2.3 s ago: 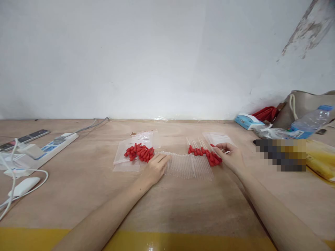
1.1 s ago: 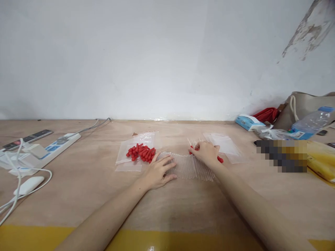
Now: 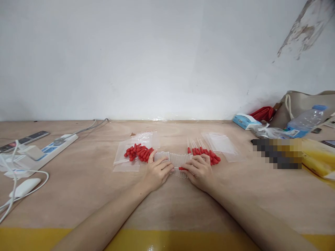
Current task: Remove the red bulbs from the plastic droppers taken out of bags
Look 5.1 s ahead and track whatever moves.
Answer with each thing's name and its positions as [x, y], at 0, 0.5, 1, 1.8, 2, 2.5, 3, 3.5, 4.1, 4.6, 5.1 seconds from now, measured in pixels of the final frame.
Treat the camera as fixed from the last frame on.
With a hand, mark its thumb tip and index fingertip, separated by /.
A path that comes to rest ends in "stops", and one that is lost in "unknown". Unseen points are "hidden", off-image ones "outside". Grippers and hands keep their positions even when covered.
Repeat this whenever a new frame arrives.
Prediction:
red dropper bulb: [183, 169] [183, 171] [209, 143] [215, 151] [216, 153] hidden hidden hidden hidden hidden hidden
clear dropper tube: [173, 168] [175, 170] [169, 152] [173, 164] hidden hidden hidden hidden hidden hidden hidden
red dropper bulb: [189, 151] [189, 151] [189, 151] [189, 151] [189, 151] [189, 151] [189, 157] [188, 166] [188, 170] [216, 148] [216, 153]
clear dropper tube: [188, 143] [188, 143] [188, 143] [188, 143] [188, 143] [188, 143] [184, 153] [178, 166] [179, 170] [169, 153] [172, 164]
left hand: [173, 168]/[176, 168] [173, 170]/[176, 171] [162, 160]/[170, 151] [179, 175]/[178, 166] [179, 178]/[178, 166] [176, 176]/[179, 165] [171, 168]/[175, 157] [173, 167]/[177, 164] [170, 168]/[174, 169] [165, 160]/[169, 155] [173, 166]/[173, 164]
right hand: [184, 169]/[182, 167] [186, 170]/[186, 173] [212, 146]/[209, 142] [215, 150]/[215, 152] [216, 148]/[216, 154] [195, 149]/[197, 153] unknown

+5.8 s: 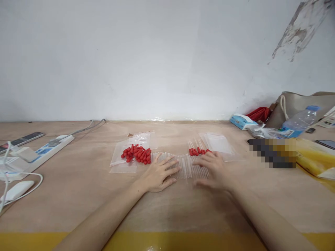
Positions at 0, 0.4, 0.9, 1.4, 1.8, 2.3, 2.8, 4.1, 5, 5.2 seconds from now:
red dropper bulb: hidden [193, 150] [193, 150] [192, 148] [182, 174] [180, 175] [203, 150] [212, 153] hidden hidden
clear dropper tube: hidden hidden [191, 143] [189, 141] [172, 172] [172, 174] [167, 155] [171, 167] hidden hidden
red dropper bulb: hidden hidden hidden hidden [194, 153] [194, 153] [194, 153] [194, 153] [193, 147] [185, 164]
clear dropper tube: hidden hidden hidden hidden [191, 145] [191, 145] [191, 145] [191, 145] [187, 139] [174, 164]
left hand: [176, 180]/[183, 169] [171, 176]/[177, 167] [169, 176]/[177, 167] [169, 175]/[173, 162] [170, 171]/[175, 166] [170, 173]/[171, 174] [161, 163]/[168, 155] [177, 179]/[177, 165] [172, 169]/[174, 156] [170, 166]/[174, 157]
right hand: [196, 178]/[194, 164] [183, 183]/[179, 175] [193, 151]/[196, 154] [194, 147]/[197, 150] [184, 173]/[185, 174] [184, 174]/[183, 176] [207, 154]/[204, 150] [212, 151]/[214, 152] [195, 148]/[198, 152] [188, 163]/[188, 163]

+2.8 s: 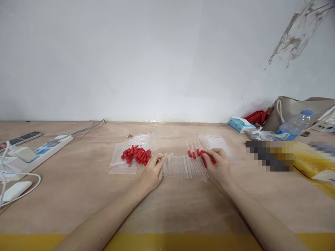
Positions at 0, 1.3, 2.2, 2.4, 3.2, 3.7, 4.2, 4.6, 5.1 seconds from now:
red dropper bulb: [203, 152] [211, 154] hidden hidden hidden hidden hidden hidden hidden
clear dropper tube: [167, 156] [171, 168] hidden hidden hidden hidden hidden hidden hidden
red dropper bulb: [194, 155] [194, 155] [193, 148] [185, 166] [182, 175] [182, 176] [182, 178] [194, 164] [214, 149]
clear dropper tube: [192, 146] [192, 146] [187, 141] [175, 165] [174, 175] [174, 175] [174, 176] [168, 165] [172, 162]
left hand: [161, 164]/[168, 156] [178, 180]/[177, 166] [172, 171]/[174, 157] [170, 168]/[175, 158] [170, 173]/[173, 173] [170, 173]/[173, 174] [170, 174]/[173, 176] [160, 168]/[166, 163] [172, 165]/[176, 167]
right hand: [207, 156]/[204, 152] [212, 153]/[214, 154] [195, 150]/[198, 154] [188, 165]/[188, 165] [184, 175]/[184, 175] [185, 176]/[185, 177] [186, 177]/[186, 180] [198, 165]/[194, 162] [215, 151]/[216, 150]

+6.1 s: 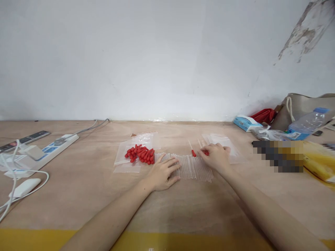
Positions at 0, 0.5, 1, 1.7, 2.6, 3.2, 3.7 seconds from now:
red dropper bulb: [194, 153] [192, 152] [191, 170] [189, 176] [224, 148] [226, 152] [221, 159]
clear dropper tube: [191, 145] [188, 145] [182, 168] [180, 175] [173, 153] [177, 163] [180, 167]
left hand: [179, 178]/[183, 166] [179, 179]/[181, 166] [176, 168]/[181, 161] [174, 172]/[178, 175] [168, 160]/[174, 155] [179, 173]/[183, 171] [183, 181]/[187, 166]
right hand: [200, 149]/[202, 153] [193, 150]/[195, 152] [191, 168]/[192, 170] [192, 176]/[192, 178] [226, 151]/[225, 148] [225, 153]/[228, 154] [223, 153]/[224, 157]

